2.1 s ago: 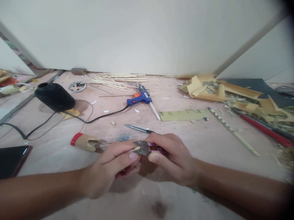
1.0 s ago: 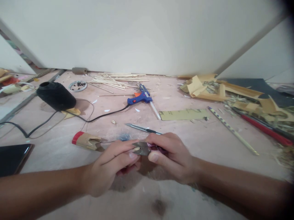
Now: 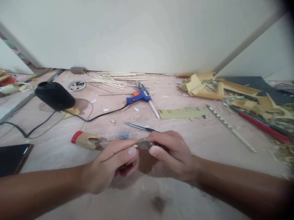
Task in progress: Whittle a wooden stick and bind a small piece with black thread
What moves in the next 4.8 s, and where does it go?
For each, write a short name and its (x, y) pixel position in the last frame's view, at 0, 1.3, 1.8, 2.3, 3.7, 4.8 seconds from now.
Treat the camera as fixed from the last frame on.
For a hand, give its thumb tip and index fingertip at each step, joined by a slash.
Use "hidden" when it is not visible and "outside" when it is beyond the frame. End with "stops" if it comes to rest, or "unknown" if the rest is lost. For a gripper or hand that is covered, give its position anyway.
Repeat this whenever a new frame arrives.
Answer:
thread snips with purple handle: (148, 145) (146, 149) (149, 145) (157, 153) (147, 145) (149, 142)
left hand: (138, 147)/(129, 171) (137, 149)/(125, 175) (139, 147)/(127, 172) (140, 149)/(127, 173) (134, 142)/(128, 162) (135, 140)/(130, 160)
right hand: (148, 148)/(151, 154) (146, 157)/(152, 158) (149, 148)/(152, 154) (146, 154)/(142, 144) (146, 153)/(141, 148) (149, 149)/(150, 152)

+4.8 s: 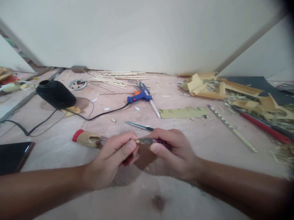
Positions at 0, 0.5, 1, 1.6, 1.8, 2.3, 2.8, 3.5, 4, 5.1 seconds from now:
small wooden stick piece: (137, 142) (137, 141) (138, 144) (138, 144) (138, 143) (140, 148) (142, 158) (133, 131) (135, 133) (135, 137)
thread snips with purple handle: (151, 141) (150, 142) (150, 143) (150, 144) (150, 143) (155, 135) (145, 115) (109, 89) stops
left hand: (136, 139)/(131, 159) (137, 140)/(137, 154) (139, 142)/(136, 159) (137, 142)/(135, 162) (137, 142)/(135, 162) (140, 147)/(136, 167) (140, 158)/(129, 165) (132, 130)/(130, 146) (138, 134)/(134, 150) (118, 136)/(115, 142)
right hand: (150, 148)/(150, 152) (147, 150)/(149, 148) (146, 150)/(146, 147) (146, 150)/(145, 148) (147, 150)/(147, 150) (152, 138)/(154, 144) (139, 113)/(147, 124) (117, 91)/(118, 96) (138, 132)/(137, 135) (136, 132)/(140, 138)

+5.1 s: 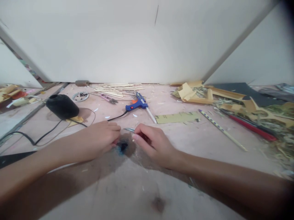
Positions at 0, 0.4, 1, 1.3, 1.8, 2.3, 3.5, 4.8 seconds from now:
small wooden stick piece: (133, 141) (134, 141) (135, 143) (135, 144) (137, 145) (139, 142) (136, 142) (130, 136)
left hand: (118, 141)/(116, 147) (113, 142)/(112, 142) (125, 139)/(124, 142) (128, 144)/(127, 145) (132, 143)/(133, 142) (130, 137)/(131, 144) (136, 146)/(135, 154) (131, 136)/(131, 140)
right hand: (134, 136)/(138, 141) (134, 136)/(139, 141) (133, 141)/(136, 145) (132, 145)/(136, 148) (137, 142)/(142, 146) (140, 135)/(143, 141) (134, 137)/(139, 135) (138, 148)/(138, 151)

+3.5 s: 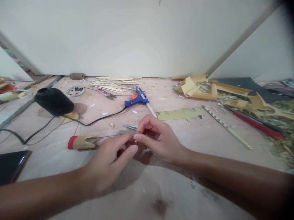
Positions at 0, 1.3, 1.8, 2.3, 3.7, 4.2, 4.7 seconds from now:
small wooden stick piece: (136, 141) (129, 134) (132, 142) (133, 144) (134, 138) (133, 137) (128, 146)
black thread strand: (129, 138) (131, 137) (125, 137) (126, 137) (126, 133) (126, 132) (120, 126)
left hand: (137, 145)/(135, 154) (131, 134)/(131, 139) (127, 145)/(129, 148) (130, 148)/(131, 147) (128, 140)/(131, 144) (127, 136)/(129, 143) (120, 132)/(120, 137)
right hand: (134, 136)/(140, 134) (138, 148)/(139, 153) (139, 141)/(136, 142) (140, 142)/(135, 143) (137, 142)/(136, 143) (136, 135)/(140, 145) (132, 151)/(129, 150)

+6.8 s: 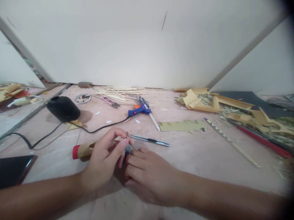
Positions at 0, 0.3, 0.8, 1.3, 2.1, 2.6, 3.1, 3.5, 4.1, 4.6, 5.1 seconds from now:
small wooden stick piece: (134, 165) (140, 160) (133, 155) (134, 150) (134, 145) (133, 143) (133, 153) (137, 160) (136, 149) (135, 147) (140, 157)
black thread strand: (128, 138) (131, 142) (134, 149) (134, 148) (132, 144) (132, 147) (136, 151) (137, 151) (137, 150) (135, 150) (140, 151)
left hand: (126, 139)/(125, 141) (130, 139)/(128, 144) (134, 146)/(130, 152) (136, 151)/(132, 150) (134, 145)/(130, 146) (132, 141)/(128, 143) (132, 152)/(129, 156) (136, 159)/(129, 165) (136, 149)/(134, 150) (134, 146)/(132, 148) (136, 156)/(138, 160)
right hand: (124, 184)/(127, 181) (142, 157)/(140, 158) (133, 153)/(138, 154) (134, 147)/(139, 151) (135, 152)/(140, 158) (133, 163)/(138, 169) (140, 159)/(143, 168) (139, 143)/(147, 155) (138, 151)/(140, 160) (138, 163)/(141, 170) (142, 147)/(143, 154)

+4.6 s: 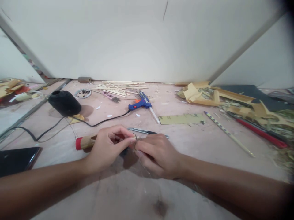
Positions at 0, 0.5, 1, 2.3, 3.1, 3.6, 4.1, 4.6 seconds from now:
small wooden stick piece: (136, 138) (140, 148) (139, 146) (139, 147) (135, 142) (135, 140) (134, 138) (133, 137)
left hand: (135, 138)/(133, 139) (137, 147)/(138, 151) (137, 145)/(136, 147) (137, 146)/(136, 148) (131, 144)/(129, 150) (131, 141)/(135, 142) (130, 139)/(130, 143) (129, 140)/(128, 143)
right hand: (139, 153)/(141, 159) (143, 138)/(144, 145) (142, 135)/(143, 142) (139, 142)/(139, 148) (140, 146)/(139, 149) (140, 144)/(140, 148) (141, 143)/(138, 145) (139, 145)/(138, 143)

